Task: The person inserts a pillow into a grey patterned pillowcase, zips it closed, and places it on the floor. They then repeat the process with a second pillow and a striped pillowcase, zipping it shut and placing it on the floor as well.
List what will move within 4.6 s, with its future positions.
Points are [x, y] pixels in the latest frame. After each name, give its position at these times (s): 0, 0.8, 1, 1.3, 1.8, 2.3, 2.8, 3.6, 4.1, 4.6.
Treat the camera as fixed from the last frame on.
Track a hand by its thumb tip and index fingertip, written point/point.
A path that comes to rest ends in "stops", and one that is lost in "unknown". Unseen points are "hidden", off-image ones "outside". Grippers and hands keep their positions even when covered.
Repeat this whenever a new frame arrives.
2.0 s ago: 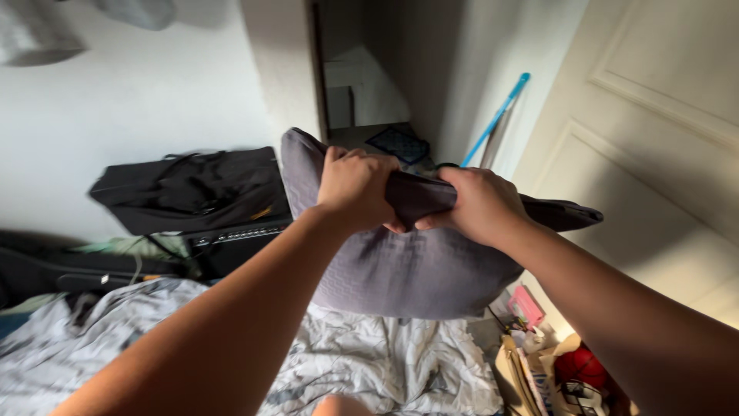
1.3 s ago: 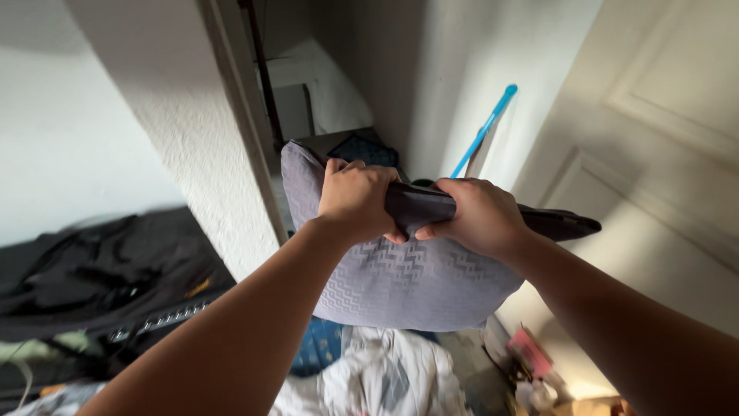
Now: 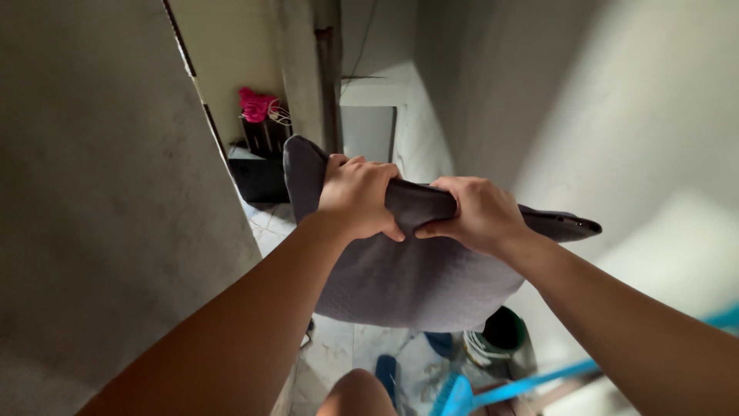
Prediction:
grey patterned pillow: [416, 254] [354, 133] [330, 125] [296, 109] [236, 117] [172, 130] [140, 154] [126, 178] [145, 186] [145, 186]
left hand: [398, 243]/[392, 191] [339, 107]/[327, 83] [317, 100]/[301, 78] [288, 88]/[265, 71] [222, 91]/[196, 78] [155, 105]/[125, 95] [123, 132]/[85, 131] [107, 155]/[75, 168] [92, 145]/[60, 158] [72, 123]/[32, 118]
right hand: [419, 238]/[429, 201] [351, 97]/[350, 83] [328, 88]/[322, 75] [294, 76]/[284, 64] [227, 82]/[211, 72] [161, 95]/[143, 87] [125, 119]/[102, 115] [109, 147]/[88, 146] [52, 138]/[37, 142] [49, 116]/[43, 121]

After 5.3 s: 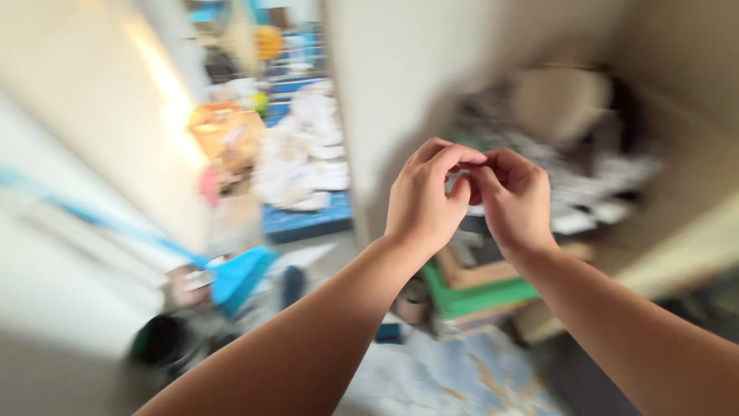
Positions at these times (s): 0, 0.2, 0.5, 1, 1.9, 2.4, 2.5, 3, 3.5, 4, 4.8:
left hand: [464, 177]/[478, 159] [327, 174]/[328, 146] [223, 150]/[208, 122] [184, 84]/[167, 67] [240, 3]/outside outside outside outside outside outside outside
right hand: [477, 164]/[467, 167] [351, 153]/[341, 155] [272, 109]/[261, 106] [222, 47]/[214, 47] outside outside outside outside outside outside outside

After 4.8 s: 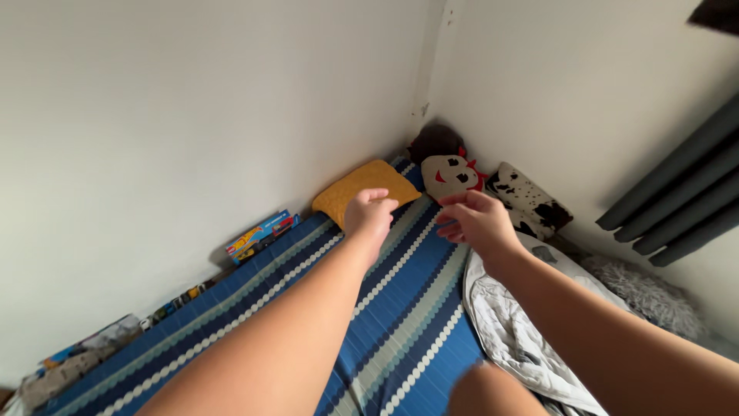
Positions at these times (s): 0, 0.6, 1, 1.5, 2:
left hand: [395, 205]/[388, 193] [360, 159]/[357, 163] [356, 172]/[356, 175] [348, 192]/[347, 194] [343, 181]/[343, 183]
right hand: [452, 206]/[443, 203] [405, 170]/[405, 174] [384, 202]/[387, 208] [361, 204]/[371, 224] [361, 207]/[367, 227]

